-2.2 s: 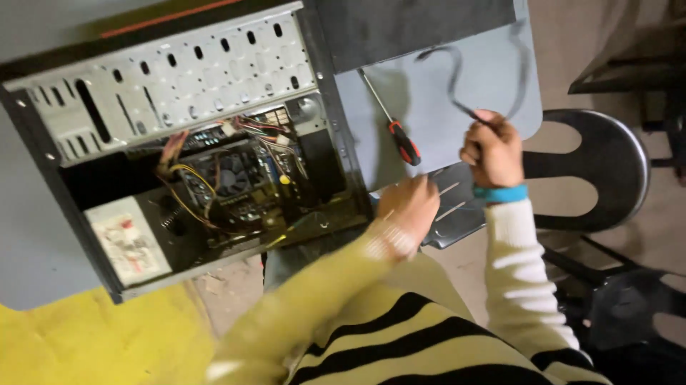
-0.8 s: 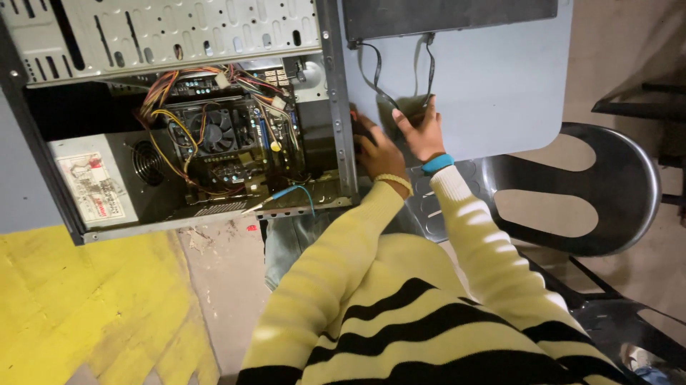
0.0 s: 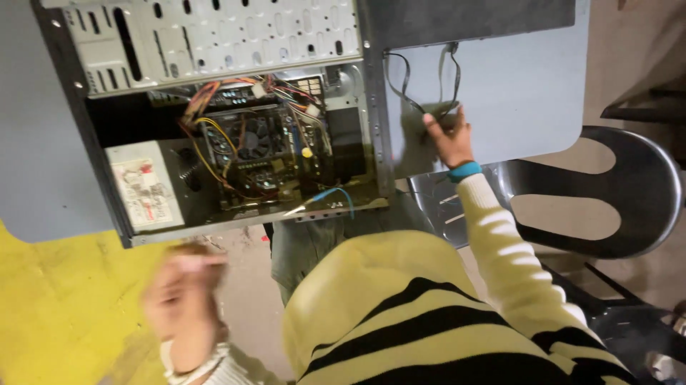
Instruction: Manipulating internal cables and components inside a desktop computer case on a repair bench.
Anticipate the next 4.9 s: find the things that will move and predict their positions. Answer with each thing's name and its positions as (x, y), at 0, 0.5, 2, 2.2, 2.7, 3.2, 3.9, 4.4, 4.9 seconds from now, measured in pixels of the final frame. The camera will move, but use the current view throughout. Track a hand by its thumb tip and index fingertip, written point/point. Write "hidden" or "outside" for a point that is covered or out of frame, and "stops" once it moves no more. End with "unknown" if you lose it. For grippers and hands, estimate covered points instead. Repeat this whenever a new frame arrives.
black SATA data cable: (437, 117) (421, 138) stops
multicolored power wire bundle with white connectors: (286, 95) (286, 95) (286, 95) (298, 97) (299, 96) (290, 94) (272, 85) (282, 86) (277, 87)
left hand: (201, 260)/(212, 266) outside/(15, 213) outside outside outside outside outside outside outside
right hand: (427, 118)/(454, 106) (542, 170)/(519, 171) (342, 133)/(336, 122) (338, 129)/(335, 108) (333, 122)/(344, 115) (314, 122)/(319, 111) (306, 98)/(308, 90) (316, 101)/(318, 93) (325, 114)/(324, 104)

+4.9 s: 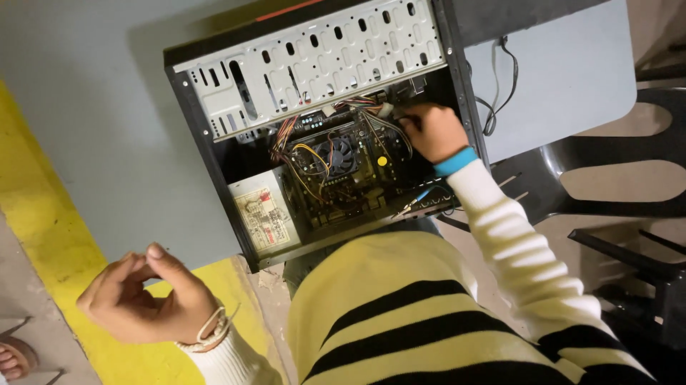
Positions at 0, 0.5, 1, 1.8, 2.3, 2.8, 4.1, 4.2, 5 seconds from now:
black SATA data cable: (489, 128) (489, 128) (489, 128) (489, 128) (489, 128) (489, 128) (489, 128) (489, 128) (487, 113)
multicolored power wire bundle with white connectors: (362, 105) (364, 104) (383, 98) (358, 110) (358, 121) (365, 114) (356, 117) stops
left hand: (147, 248)/(132, 261) (337, 156)/(337, 150) (393, 121)/(396, 120) (353, 140)/(367, 129) (376, 162)/(375, 160) (319, 160)/(329, 146) (400, 146)/(397, 152) (410, 145)/(408, 152) (383, 185)/(386, 181)
right hand: (404, 122)/(400, 113) (418, 147)/(417, 141) (495, 165)/(487, 165) (545, 133)/(542, 123) (536, 114)/(528, 110) (556, 105)/(547, 101) (406, 136)/(416, 137) (414, 133)/(418, 132) (480, 116)/(483, 117)

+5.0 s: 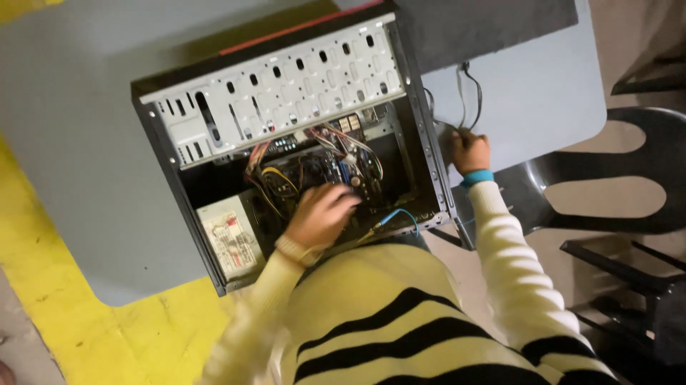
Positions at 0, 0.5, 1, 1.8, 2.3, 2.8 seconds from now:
black SATA data cable: (462, 132) (516, 161) (335, 273) (329, 217) (330, 211) (490, 180)
left hand: (352, 207)/(354, 203) (333, 190)/(332, 176) (268, 178)/(291, 181) (256, 154)/(283, 158) (268, 151)/(291, 155) (322, 154)/(328, 152)
right hand: (455, 135)/(459, 135) (547, 153)/(500, 170) (364, 255)/(357, 208) (429, 82)/(458, 82) (397, 131)/(388, 111) (649, 122)/(609, 108)

